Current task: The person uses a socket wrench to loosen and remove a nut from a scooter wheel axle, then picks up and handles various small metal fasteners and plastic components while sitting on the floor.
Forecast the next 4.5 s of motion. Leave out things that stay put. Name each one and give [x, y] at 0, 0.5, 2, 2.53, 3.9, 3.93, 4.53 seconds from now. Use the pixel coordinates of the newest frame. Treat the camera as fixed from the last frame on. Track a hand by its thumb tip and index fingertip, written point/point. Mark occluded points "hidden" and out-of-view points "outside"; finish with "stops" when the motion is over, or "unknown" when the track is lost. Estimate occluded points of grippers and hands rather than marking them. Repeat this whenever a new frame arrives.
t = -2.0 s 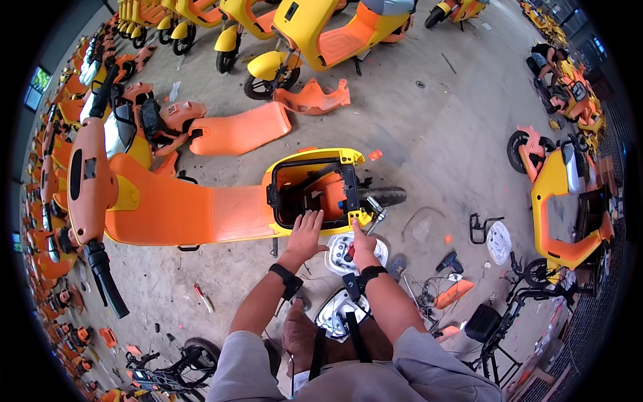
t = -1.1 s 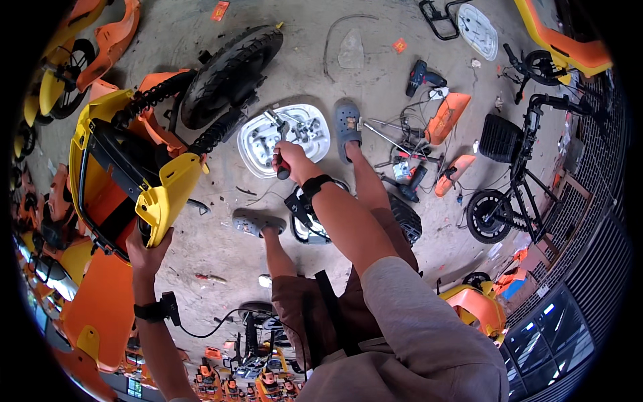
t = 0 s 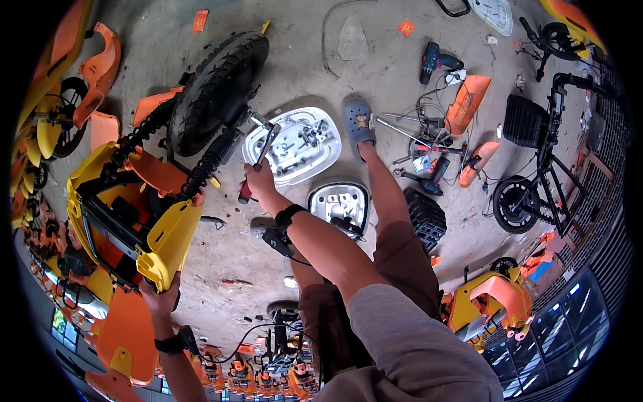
red-handled socket wrench: [258, 165] [255, 164] [319, 204] [313, 186] hidden hidden [272, 170]
metal axle nut: hidden hidden hidden hidden [289, 165] [287, 166] [230, 145]
left hand: [175, 273]/[161, 263] [174, 281]/[162, 269] [181, 281]/[168, 271] [168, 282]/[155, 267] [164, 299]/[157, 283] [164, 300]/[157, 284] [162, 310]/[156, 295]
right hand: [245, 165]/[250, 164] [245, 163]/[249, 164] [326, 171]/[321, 166] [313, 149]/[312, 158] [284, 162]/[292, 166] [283, 163]/[291, 167] [232, 146]/[233, 142]

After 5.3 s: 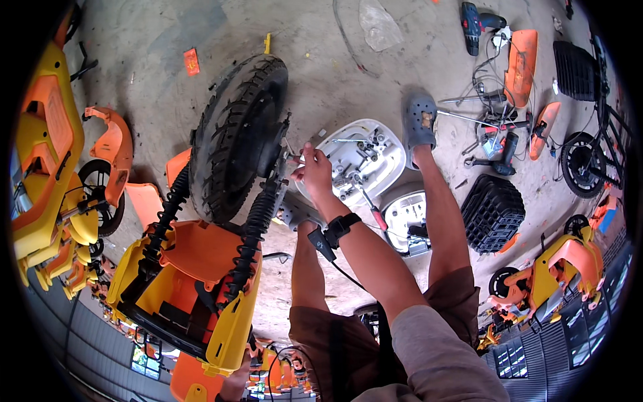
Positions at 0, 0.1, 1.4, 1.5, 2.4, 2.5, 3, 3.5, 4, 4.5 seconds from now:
metal axle nut: [300, 160] [300, 159] [296, 156] [296, 155] [296, 155] [296, 154] [294, 154] [294, 153] stops
right hand: [306, 144]/[300, 154] [305, 143]/[299, 154] [298, 149]/[300, 146] [299, 150]/[302, 142] [299, 149]/[309, 138] [301, 144]/[310, 137] [298, 148]/[308, 140] [300, 143]/[308, 135] [293, 141]/[296, 132] [294, 142]/[290, 135]

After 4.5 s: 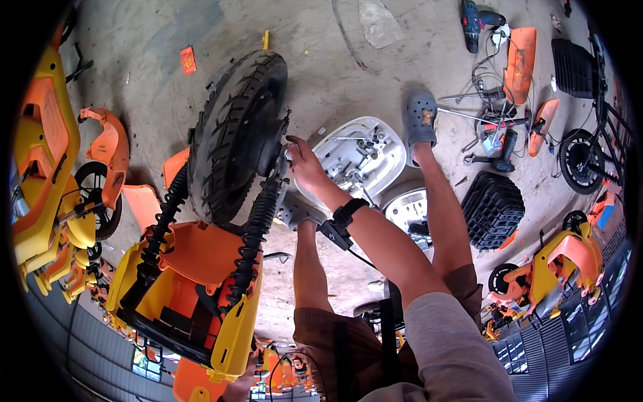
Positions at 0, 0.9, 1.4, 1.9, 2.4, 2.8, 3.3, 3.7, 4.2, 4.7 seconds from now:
red-handled socket wrench: [366, 194] [373, 202] [349, 207] [320, 218] [303, 215] [322, 200] [306, 216] [309, 217] [370, 305] hidden
left hand: [248, 363]/[247, 353] [250, 355]/[243, 344] [251, 348]/[236, 341] [238, 345]/[226, 333] [242, 341]/[229, 331] [244, 343]/[229, 333] [245, 343]/[229, 335] [239, 340]/[225, 330] [252, 335]/[232, 332] [269, 313]/[248, 308]
right hand: [292, 146]/[288, 138] [372, 211]/[382, 206] [344, 208]/[344, 213] [312, 213]/[312, 218] [292, 217]/[303, 211] [310, 179]/[315, 182] [303, 194]/[302, 200] [328, 160]/[314, 176] [392, 214]/[365, 236] outside

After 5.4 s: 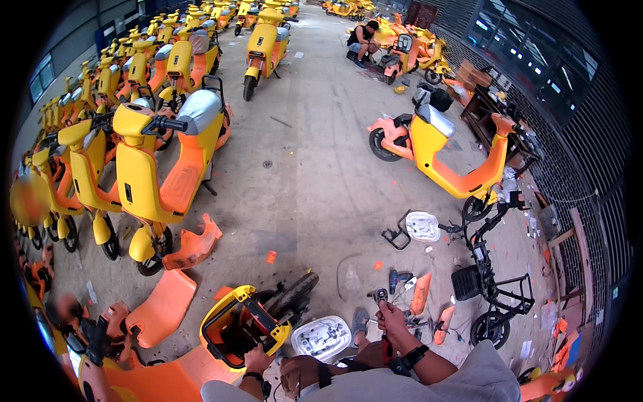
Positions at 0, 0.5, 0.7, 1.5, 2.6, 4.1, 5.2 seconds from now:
red-handled socket wrench: [386, 324] [394, 322] [398, 323] [415, 329] [313, 334] [318, 331] [313, 328]
left hand: [276, 355]/[261, 350] [277, 355]/[262, 349] [277, 354]/[263, 348] [278, 359]/[264, 353] [256, 375]/[250, 364] [256, 387]/[251, 379] [256, 377]/[253, 372]
right hand: [381, 303]/[378, 308] [396, 297]/[393, 302] [399, 297]/[397, 301] [425, 306]/[420, 310] [314, 325]/[313, 328] stops

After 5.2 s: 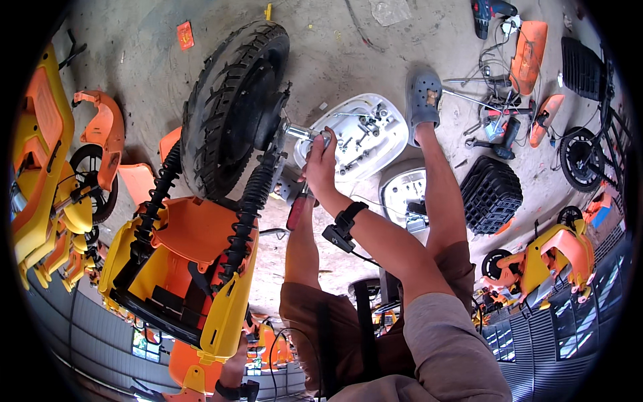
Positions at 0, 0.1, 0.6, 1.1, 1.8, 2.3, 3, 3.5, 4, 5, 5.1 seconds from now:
red-handled socket wrench: [309, 178] [308, 190] [307, 174] [332, 170] [352, 191] [365, 161] [374, 162] stops
left hand: [245, 341]/[239, 330] [246, 340]/[240, 328] [241, 336]/[240, 324] [242, 332]/[228, 319] [225, 334]/[234, 315] [251, 337]/[241, 326] [247, 338]/[239, 325] [244, 346]/[238, 333] [243, 344]/[241, 331] [242, 349]/[243, 332] [242, 349]/[244, 332]
right hand: [318, 139]/[322, 134] [321, 134]/[316, 140] [318, 144]/[331, 131] [328, 126]/[323, 141] [343, 142]/[348, 145] [353, 153]/[357, 134] [293, 132]/[292, 125] [289, 130]/[293, 132] [293, 123]/[294, 138] stops

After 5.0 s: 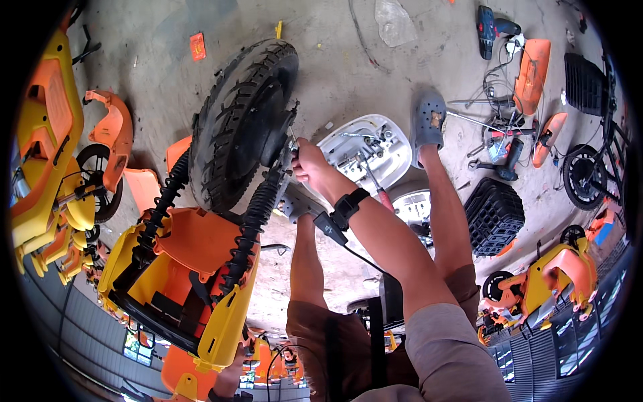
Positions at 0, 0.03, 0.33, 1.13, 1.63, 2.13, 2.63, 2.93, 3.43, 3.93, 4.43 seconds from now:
metal axle nut: [295, 146] [295, 146] [294, 146] [294, 147] [295, 142] [289, 147] [294, 147] [293, 146] [296, 144] [304, 149] [496, 198]
left hand: [236, 361]/[238, 345] [235, 361]/[238, 344] [240, 357]/[237, 340] [243, 354]/[239, 338] [241, 351]/[237, 335] [246, 356]/[239, 340] [249, 356]/[241, 341] [250, 355]/[242, 340] [252, 349]/[241, 334] [255, 348]/[241, 334] [253, 329]/[236, 329]
right hand: [297, 142]/[295, 157] [297, 143]/[295, 157] [297, 139]/[293, 154] [294, 142]/[292, 151] [296, 136]/[298, 148] [293, 140]/[287, 160] [299, 139]/[298, 161] [297, 143]/[300, 153] [295, 139]/[297, 149] [307, 140]/[301, 157] [512, 189]/[502, 193]

